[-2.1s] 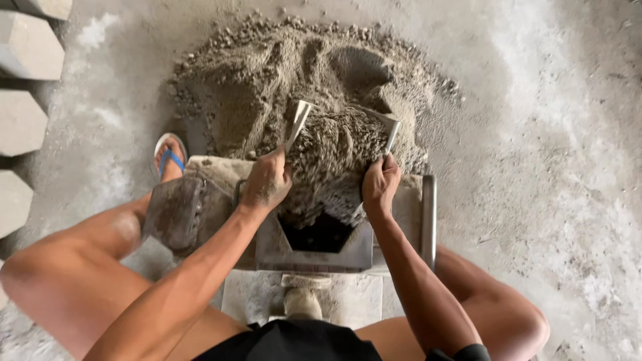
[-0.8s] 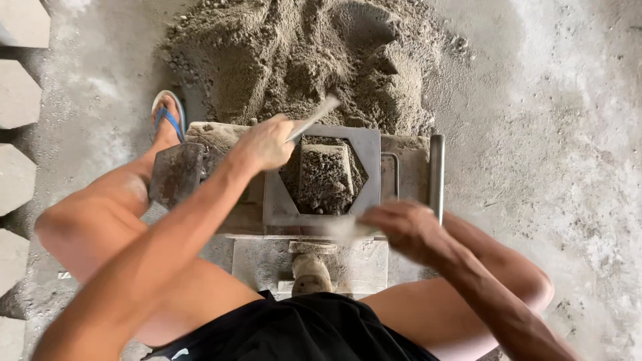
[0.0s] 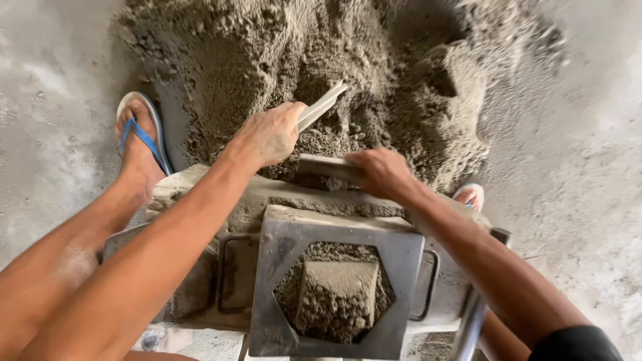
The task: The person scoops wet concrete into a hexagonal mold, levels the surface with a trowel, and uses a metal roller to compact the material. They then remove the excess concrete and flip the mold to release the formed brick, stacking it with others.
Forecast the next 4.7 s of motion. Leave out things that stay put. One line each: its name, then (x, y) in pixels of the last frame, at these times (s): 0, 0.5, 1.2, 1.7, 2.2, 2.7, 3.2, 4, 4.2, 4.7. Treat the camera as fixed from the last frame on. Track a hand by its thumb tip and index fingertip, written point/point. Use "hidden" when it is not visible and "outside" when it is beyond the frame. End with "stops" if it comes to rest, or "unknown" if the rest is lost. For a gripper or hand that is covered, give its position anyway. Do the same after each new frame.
metal scraper plate: (321, 105) (308, 107) (316, 197) (310, 246) (362, 264) (249, 149) (342, 116) (333, 120) stops
metal scraper plate: (327, 170) (359, 178) (326, 280) (416, 287) (341, 321) (473, 192) (381, 118) (396, 125) stops
left hand: (294, 126)/(302, 119) (288, 129)/(294, 112) (280, 297)/(288, 254) outside/(291, 321) outside/(342, 334) (235, 193)/(228, 191) (331, 136)/(317, 133) (224, 250)/(232, 259) (225, 243)/(229, 252) outside
right hand: (353, 176)/(349, 171) (375, 172)/(378, 176) (372, 343)/(343, 323) outside/(411, 360) outside (483, 226)/(477, 219) (384, 150)/(404, 140) (425, 286)/(431, 270) (424, 282)/(431, 265) (31, 348)/(68, 339)

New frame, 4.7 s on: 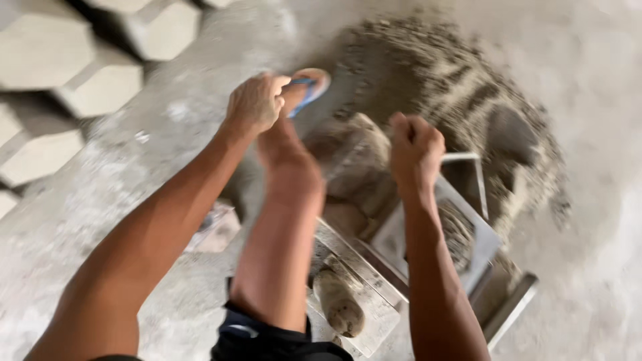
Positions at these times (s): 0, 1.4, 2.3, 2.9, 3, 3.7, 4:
wooden hexagonal press plate: (216, 229) (510, 251) (488, 266) (473, 259) stops
steel rod: (510, 311) (494, 323) (606, 346) (584, 309) (638, 331) (428, 299) (548, 319)
left hand: (280, 97)/(286, 86) (537, 279)/(528, 237) (489, 297)/(506, 258) (441, 245)/(456, 223) stops
right hand: (402, 118)/(397, 131) (541, 314)/(563, 317) outside outside outside (491, 298)/(465, 309) (560, 337)/(526, 335)

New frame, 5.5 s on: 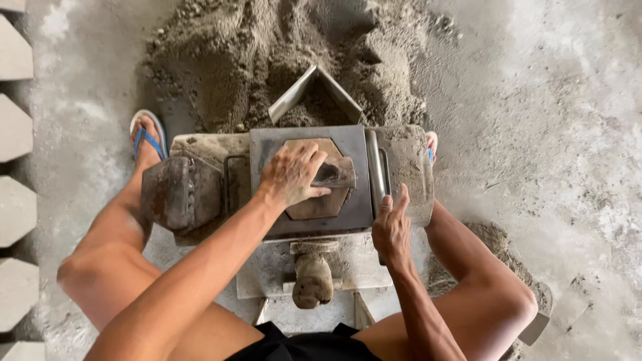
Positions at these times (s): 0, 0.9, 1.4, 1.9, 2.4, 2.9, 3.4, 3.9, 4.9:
wooden hexagonal press plate: (315, 178) outside (106, 355) (33, 354) hidden hidden hidden hidden hidden
rectangular trowel: (535, 327) (535, 327) (535, 327) (535, 327) (535, 327) (536, 315) (444, 329) (466, 326) (443, 179)
left hand: (327, 192)/(318, 160) (54, 229)/(5, 206) (150, 329)/(120, 328) (166, 190)/(132, 163) (306, 145)/(281, 118) outside/(620, 287) (568, 343)/(550, 332) (600, 332)/(578, 321) (305, 139)/(307, 120)
right hand: (389, 196)/(400, 186) (25, 215)/(38, 185) (103, 342)/(90, 323) (281, 204)/(286, 180) (355, 178)/(355, 150) (528, 305)/(540, 307) (427, 325)/(429, 331) (446, 312)/(444, 320) (425, 190)/(441, 180)

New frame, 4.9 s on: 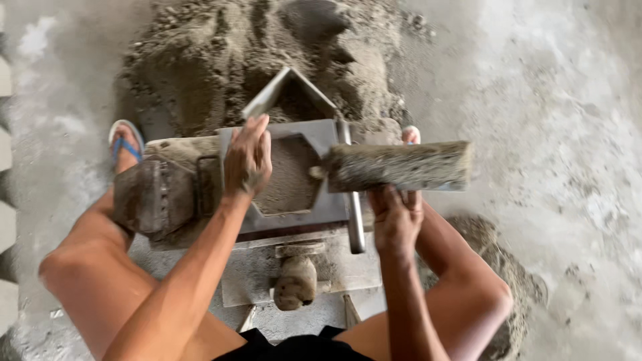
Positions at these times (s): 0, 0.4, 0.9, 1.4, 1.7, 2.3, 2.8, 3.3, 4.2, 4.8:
rectangular trowel: (398, 167) (366, 116) (273, 159) (257, 175) (295, 142) (295, 151) (247, 188) (325, 159) (548, 327) (524, 327)
left hand: (266, 134)/(269, 116) (242, 155)/(250, 131) (176, 176)/(189, 150) (182, 177)/(191, 151) (238, 161)/(235, 139) (227, 162)/(229, 138) (189, 175)/(191, 146) (258, 173)/(249, 147) (609, 319)/(594, 315) (275, 158)/(276, 158)
right hand: (390, 183)/(406, 172) (380, 156)/(376, 146) (293, 150)/(281, 148) (274, 181)/(280, 154) (309, 149)/(323, 119) (301, 161)/(313, 149) (252, 193)/(262, 175) (327, 163)/(340, 164) (574, 335)/(590, 324) (301, 174)/(299, 162)

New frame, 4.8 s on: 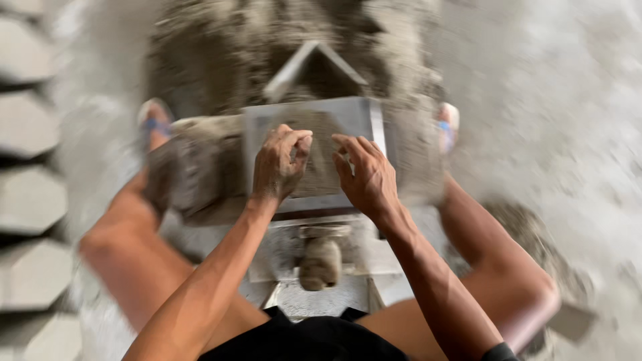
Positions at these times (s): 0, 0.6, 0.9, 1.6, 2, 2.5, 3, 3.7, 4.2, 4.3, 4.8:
dark metal hexagonal press plate: (191, 175) (180, 166) (163, 138) (318, 153) (322, 152) (327, 160) (325, 159) (315, 158) (316, 164) (312, 159) (311, 153)
steel rod: (378, 150) (378, 150) (378, 150) (378, 150) (378, 150) (393, 176) (396, 160) (370, 91) (331, 136) (331, 174) (347, 156)
left hand: (309, 138)/(310, 138) (191, 173)/(166, 165) (166, 150)/(145, 129) (310, 163)/(315, 141) (313, 165)/(319, 143) (349, 175)/(348, 127) (348, 170)/(351, 125) (309, 208)/(276, 136) (311, 196)/(282, 126) (310, 193)/(270, 122) (310, 183)/(269, 121)
right hand: (336, 155)/(334, 143) (192, 156)/(167, 152) (169, 133)/(153, 120) (331, 162)/(329, 142) (335, 162)/(332, 141) (405, 184)/(416, 178) (394, 151)/(394, 145) (315, 130)/(316, 143) (318, 165)/(305, 140) (321, 170)/(325, 179) (324, 167)/(336, 169)

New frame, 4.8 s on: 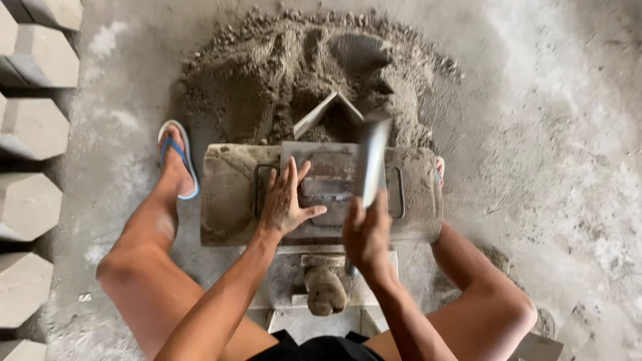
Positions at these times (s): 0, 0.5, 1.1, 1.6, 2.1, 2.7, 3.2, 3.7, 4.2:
dark metal hexagonal press plate: (327, 188) (329, 194) (332, 193) (331, 202) (324, 195) (332, 194) (334, 194) (329, 193) (333, 197)
steel rod: (366, 191) (385, 165) (355, 209) (402, 160) (349, 191) (356, 211) (355, 230) (344, 223) (349, 224)
left hand: (327, 212)/(295, 159) (324, 218)/(297, 161) (327, 215)/(302, 162) (322, 224)/(293, 170) (324, 217)/(294, 163) (327, 217)/(301, 164) (330, 217)/(301, 163) (327, 233)/(299, 169) (328, 236)/(304, 169)
right hand: (349, 198)/(357, 200) (386, 173)/(366, 183) (349, 193)/(350, 213) (402, 167)/(383, 175) (344, 202)/(343, 213) (348, 197)/(347, 221) (348, 218)/(349, 238) (330, 215)/(334, 234) (346, 212)/(342, 232)

